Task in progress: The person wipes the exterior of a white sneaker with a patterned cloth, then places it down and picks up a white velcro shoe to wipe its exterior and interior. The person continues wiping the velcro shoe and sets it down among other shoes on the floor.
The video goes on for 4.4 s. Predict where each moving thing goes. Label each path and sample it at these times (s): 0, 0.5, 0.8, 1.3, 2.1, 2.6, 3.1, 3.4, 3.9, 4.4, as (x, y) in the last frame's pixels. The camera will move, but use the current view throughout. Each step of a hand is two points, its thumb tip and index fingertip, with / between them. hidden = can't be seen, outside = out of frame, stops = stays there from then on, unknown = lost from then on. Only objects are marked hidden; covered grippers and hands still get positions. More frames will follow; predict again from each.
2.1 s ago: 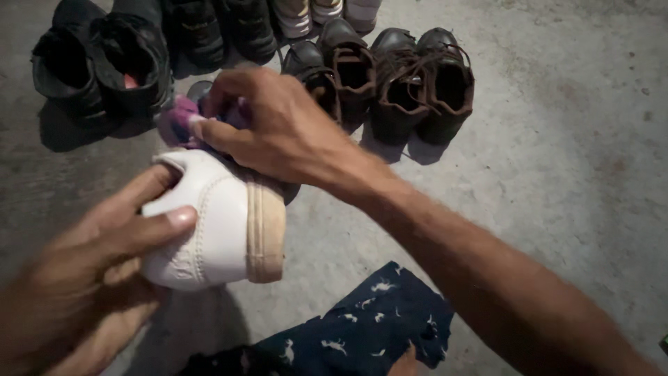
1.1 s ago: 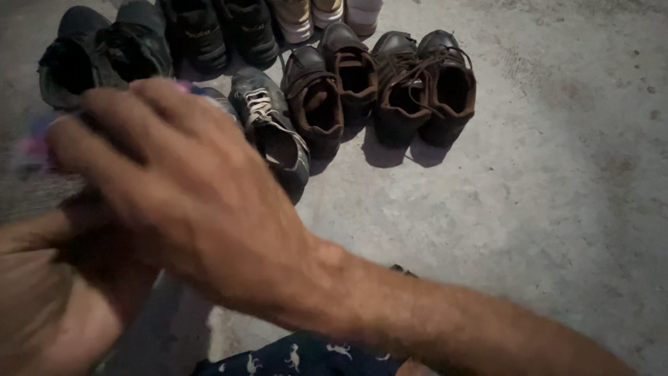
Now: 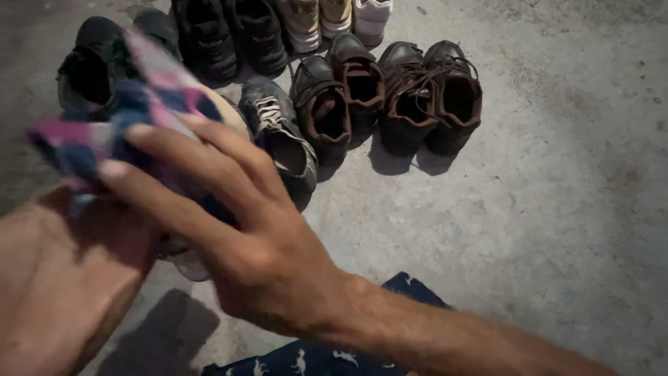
white velcro sneaker: (183, 178) (183, 193) (136, 191) (144, 174) (235, 162) (244, 179) (217, 160) (184, 167) (171, 161) (190, 156)
pink and blue checked cloth: (136, 120) (162, 130) (92, 102) (159, 115) (212, 113) (173, 124) (143, 120) (229, 89) (191, 101) (152, 115)
left hand: (118, 169)/(171, 150) (74, 166)/(141, 162) (62, 151)/(123, 140) (80, 158)/(140, 156) (244, 202)/(214, 184) (205, 173)/(224, 158) (184, 180)/(197, 154) (175, 182)/(194, 171) (176, 186)/(182, 153) (179, 185)/(187, 150)
right hand: (163, 202)/(111, 172) (185, 209)/(136, 170) (196, 200)/(154, 174) (190, 238)/(205, 139) (243, 183)/(193, 80) (235, 174)/(185, 128) (217, 166)/(195, 133) (269, 128)/(252, 104) (238, 148)/(217, 117) (228, 151)/(211, 128)

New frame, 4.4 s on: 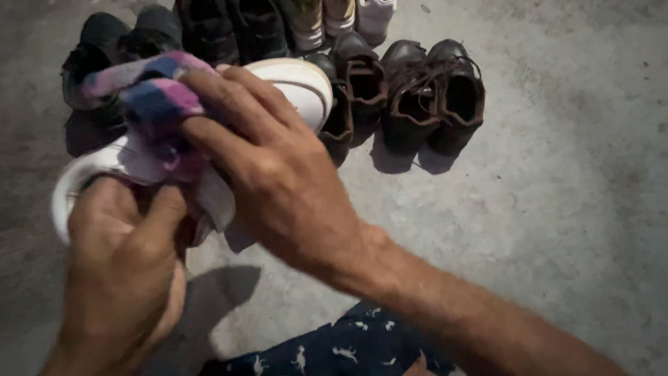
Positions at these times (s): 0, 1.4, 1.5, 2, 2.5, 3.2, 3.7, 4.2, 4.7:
white velcro sneaker: (196, 146) (177, 136) (180, 129) (206, 168) (227, 179) (215, 169) (234, 181) (233, 178) (252, 201)
pink and blue checked cloth: (159, 104) (212, 44) (197, 94) (225, 95) (248, 46) (204, 168) (196, 155) (175, 148) (177, 140)
left hand: (185, 176)/(193, 141) (108, 144)/(136, 128) (111, 133)/(144, 132) (168, 173)/(193, 167) (193, 188)/(219, 169) (91, 138)/(221, 158) (95, 145)/(228, 165) (95, 142)/(233, 154) (132, 162)/(246, 180)
right hand: (234, 142)/(218, 119) (240, 136)/(226, 99) (233, 168)/(227, 134) (239, 124)/(235, 103) (237, 73)/(239, 45) (212, 206)/(215, 193) (189, 196)/(184, 171) (186, 184)/(186, 165) (183, 171)/(186, 151)

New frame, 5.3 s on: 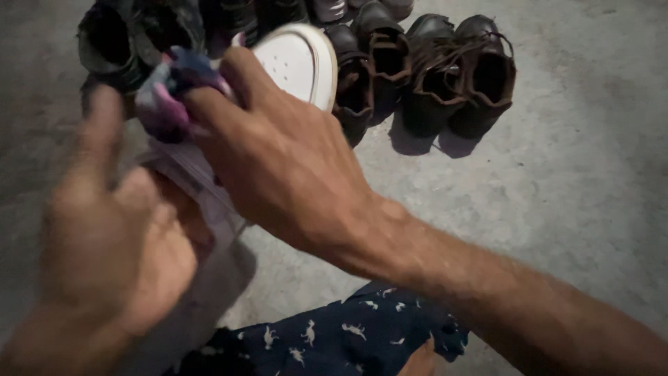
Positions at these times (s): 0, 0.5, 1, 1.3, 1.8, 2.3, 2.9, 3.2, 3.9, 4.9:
white velcro sneaker: (224, 157) (240, 165) (242, 174) (212, 123) (185, 113) (237, 166) (272, 213) (283, 214) (287, 203) (301, 203)
pink and blue checked cloth: (183, 92) (199, 80) (202, 85) (212, 133) (206, 136) (238, 133) (301, 147) (307, 167) (255, 169) (249, 159)
left hand: (105, 108)/(212, 134) (147, 114)/(215, 140) (179, 142)/(228, 142) (149, 134)/(196, 129) (156, 144)/(194, 132) (199, 183)/(225, 170) (252, 201)/(268, 204) (273, 180)/(289, 198) (289, 213)/(286, 205) (299, 236)/(302, 227)
right hand: (220, 141)/(213, 113) (220, 113)/(204, 84) (238, 123)/(233, 104) (211, 172)/(195, 136) (216, 166)/(199, 112) (251, 160)/(243, 104) (307, 185)/(300, 154) (313, 181)/(305, 169) (276, 183)/(251, 157) (264, 183)/(245, 151)

